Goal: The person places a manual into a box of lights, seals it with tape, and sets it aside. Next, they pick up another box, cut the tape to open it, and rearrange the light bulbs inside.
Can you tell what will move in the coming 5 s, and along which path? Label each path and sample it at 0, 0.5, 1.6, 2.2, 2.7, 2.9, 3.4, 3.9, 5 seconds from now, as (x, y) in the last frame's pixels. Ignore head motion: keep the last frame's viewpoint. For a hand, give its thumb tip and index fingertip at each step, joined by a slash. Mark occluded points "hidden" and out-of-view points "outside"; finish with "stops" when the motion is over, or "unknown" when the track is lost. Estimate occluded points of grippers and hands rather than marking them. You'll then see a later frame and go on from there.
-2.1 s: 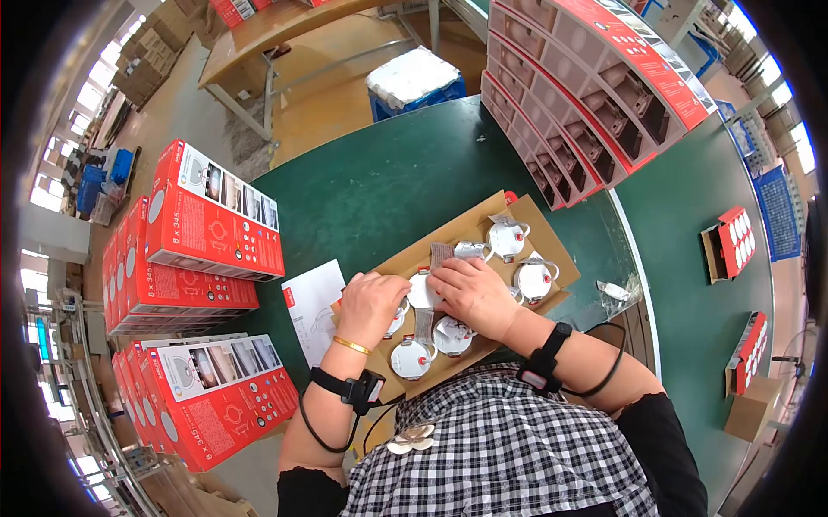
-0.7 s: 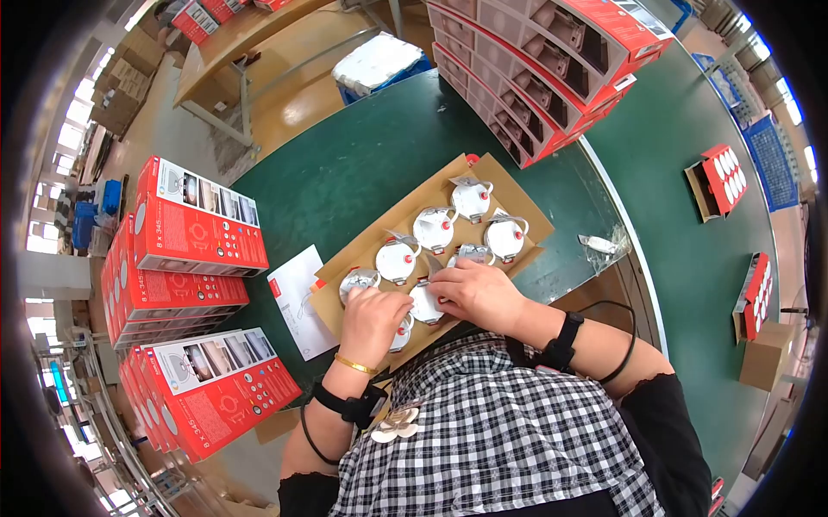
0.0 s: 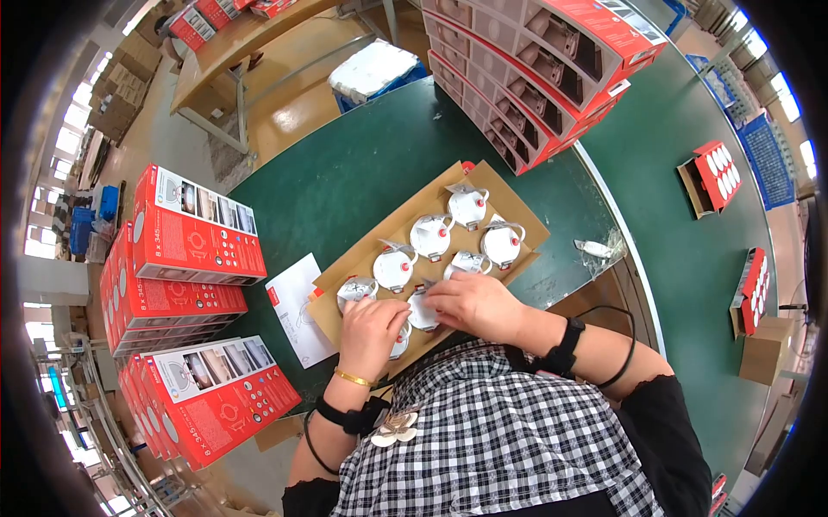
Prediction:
left hand: (406, 311)/(403, 307) (412, 238)/(410, 235) (448, 285)/(443, 281) (449, 287)/(443, 282) (448, 281)/(444, 278) (448, 281)/(444, 277) (470, 246)/(469, 240) (493, 247)/(490, 239) (493, 249)/(491, 244)
right hand: (440, 316)/(430, 304) (452, 243)/(445, 232) (480, 292)/(472, 271) (480, 297)/(467, 267) (481, 298)/(467, 266) (482, 298)/(467, 266) (528, 253)/(522, 239) (520, 257)/(514, 239) (518, 264)/(511, 241)

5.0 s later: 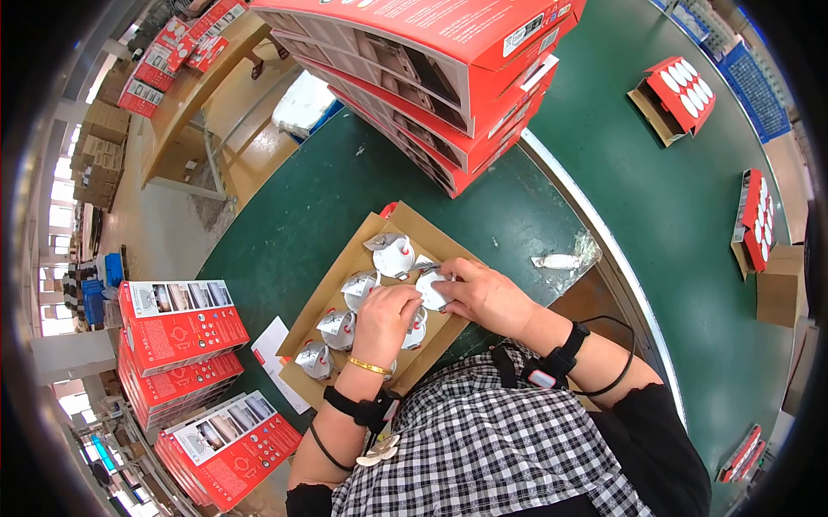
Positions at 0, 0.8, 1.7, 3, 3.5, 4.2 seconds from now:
left hand: (419, 303)/(415, 299) (417, 302)/(415, 296) (417, 303)/(414, 297) (371, 268)/(369, 263) (370, 268)/(368, 264) (281, 398)/(268, 385)
right hand: (451, 311)/(438, 289) (449, 309)/(437, 288) (448, 311)/(434, 289) (400, 260)/(390, 242) (399, 259)/(391, 241) (474, 241)/(458, 225)

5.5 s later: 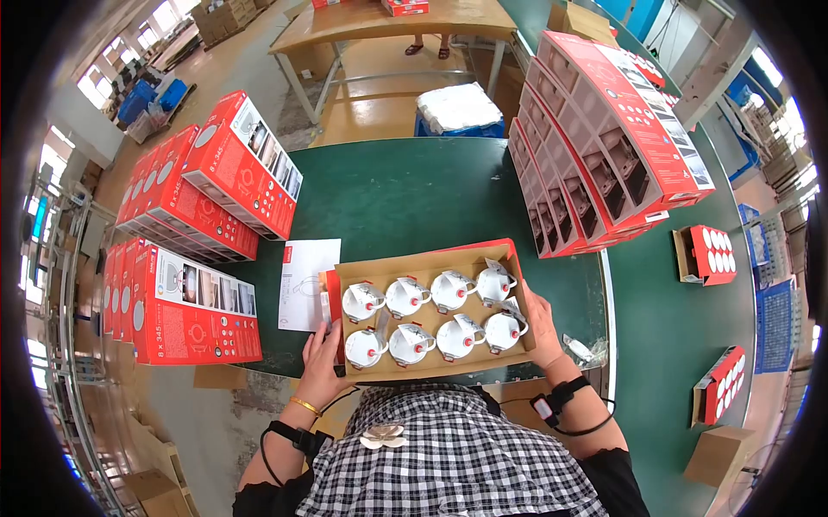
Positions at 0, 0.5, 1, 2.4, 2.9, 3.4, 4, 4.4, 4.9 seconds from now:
red cardboard tray of eight white lights: (431, 315) (426, 289) (440, 295) (627, 402) (563, 430) (527, 437) (512, 419) (511, 413) (520, 404)
red Xanlite window box: hidden (426, 331) (426, 331) (463, 350) (452, 344) (435, 324) (431, 312) (430, 328) (420, 372)
left hand: (360, 381)/(337, 322) (326, 328)/(322, 302) (337, 267)/(327, 280) (465, 433)/(488, 405) (453, 403)/(447, 391) (437, 383)/(428, 369) (418, 384)/(412, 369) (413, 399)/(406, 384) (447, 434)/(443, 418)
right hand: (522, 327)/(520, 283) (495, 300)/(514, 265) (518, 314)/(522, 288) (628, 479)/(629, 466) (590, 481)/(586, 467) (569, 476)/(563, 451) (565, 457)/(558, 429) (559, 454)/(552, 429) (563, 455)/(558, 435)

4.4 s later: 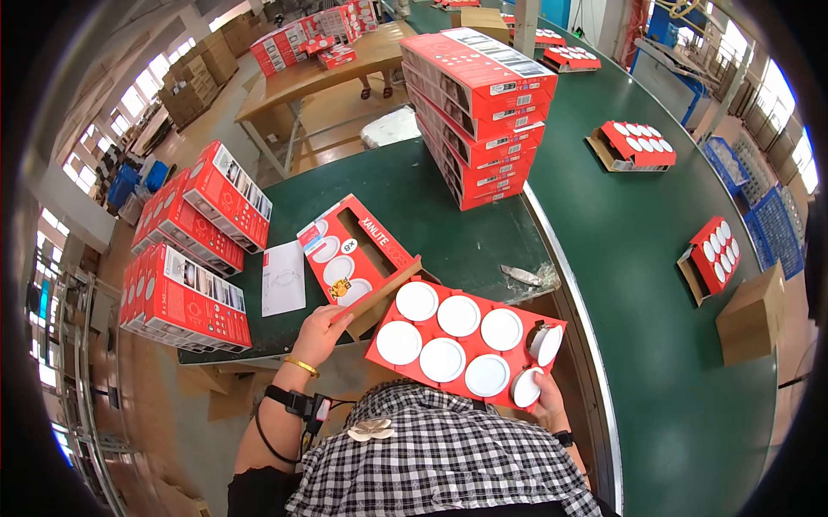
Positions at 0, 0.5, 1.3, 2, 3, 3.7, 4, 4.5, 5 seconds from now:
red cardboard tray of eight white lights: (471, 346) (473, 332) (475, 334) (486, 346) (479, 337) (479, 339) (466, 337) (454, 335) (443, 324)
red Xanlite window box: (356, 258) (341, 279) (359, 269) (375, 289) (377, 297) (382, 291) (381, 295) (385, 300) (392, 295)
left hand: (350, 318)/(347, 312) (370, 330)/(370, 322) (392, 327)/(393, 317) (411, 342)/(411, 335) (445, 270)/(441, 270) (447, 275)/(442, 279) (449, 272)/(452, 277) (460, 272)/(462, 276) (462, 272)/(465, 273)
right hand: (533, 376)/(523, 357) (535, 373)/(527, 358) (528, 371)/(524, 362) (534, 380)/(528, 368) (538, 364)/(533, 351) (533, 368)/(529, 357) (521, 367)/(517, 356) (501, 368)/(508, 356) (501, 323)/(534, 320)

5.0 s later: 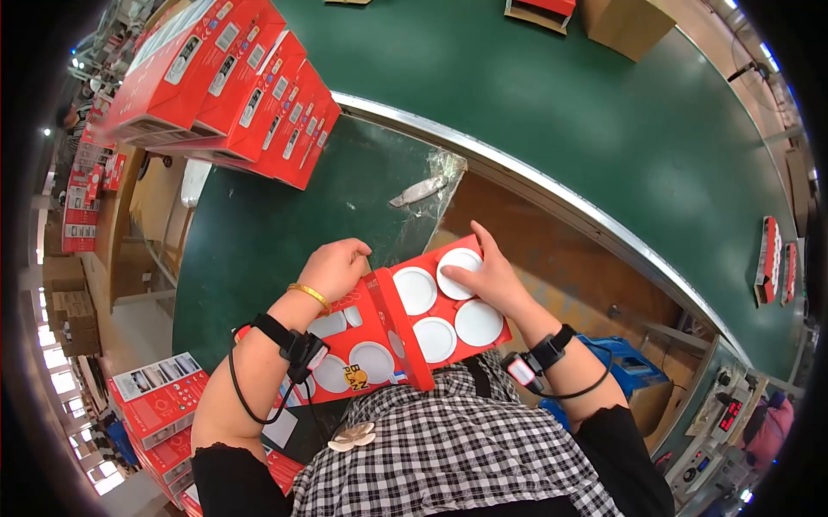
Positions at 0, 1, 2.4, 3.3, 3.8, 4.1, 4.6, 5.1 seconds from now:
red cardboard tray of eight white lights: (396, 326) (383, 327) (350, 332) (337, 320) (326, 317) (327, 316) (329, 320) (336, 326)
red Xanlite window box: (329, 346) (319, 350) (322, 339) (321, 326) (321, 321) (323, 319) (326, 320) (332, 326)
left hand: (359, 259)/(364, 252) (352, 259)/(357, 251) (369, 250)/(374, 248) (277, 315)/(272, 287) (356, 320)/(365, 298) (354, 319)/(364, 301) (400, 334)/(372, 295) (389, 369)/(358, 348)
right hand: (446, 271)/(475, 226) (457, 300)/(472, 250) (414, 299)/(429, 249) (423, 325)/(416, 312) (421, 314)/(416, 308) (421, 315)/(414, 309) (422, 299)/(418, 297) (431, 299)/(421, 273)

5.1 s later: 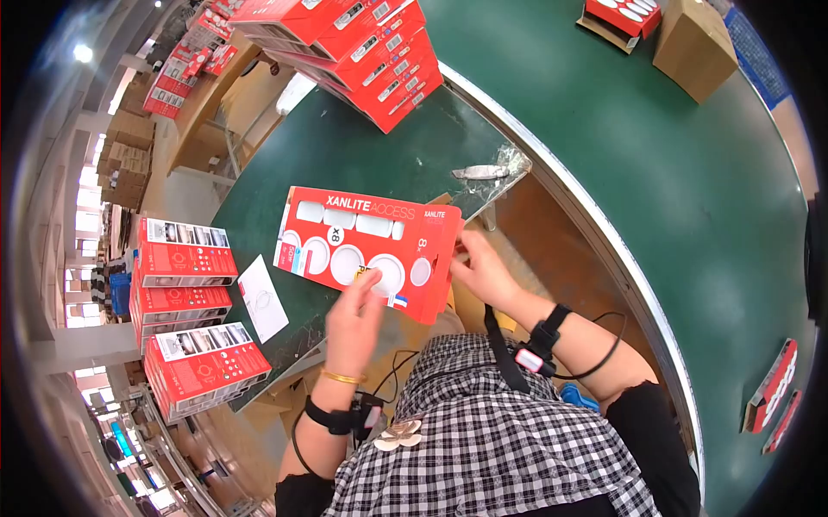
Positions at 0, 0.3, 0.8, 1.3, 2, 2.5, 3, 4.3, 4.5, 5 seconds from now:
red cardboard tray of eight white lights: (361, 247) (369, 249) (363, 246) (350, 243) (352, 239) (356, 238) (362, 243) (402, 250) (416, 251) (420, 245)
red Xanlite window box: (357, 246) (353, 246) (347, 241) (329, 237) (337, 235) (342, 236) (360, 242) (366, 244) (369, 243) (375, 221)
left hand: (384, 299)/(369, 271) (395, 289)/(386, 271) (382, 281)/(383, 268) (360, 281)/(363, 268) (384, 294)/(380, 265) (379, 300)/(376, 264) (401, 312)/(396, 269) (367, 198)/(369, 194) (360, 195)/(364, 193) (436, 257)/(437, 249)
right hand: (450, 263)/(451, 237) (431, 262)/(427, 252) (427, 257)/(420, 242) (413, 259)/(393, 230) (421, 269)/(420, 247) (430, 272)/(416, 253) (463, 257)/(466, 245) (472, 259)/(471, 253) (485, 259)/(481, 254) (484, 238)/(475, 230)

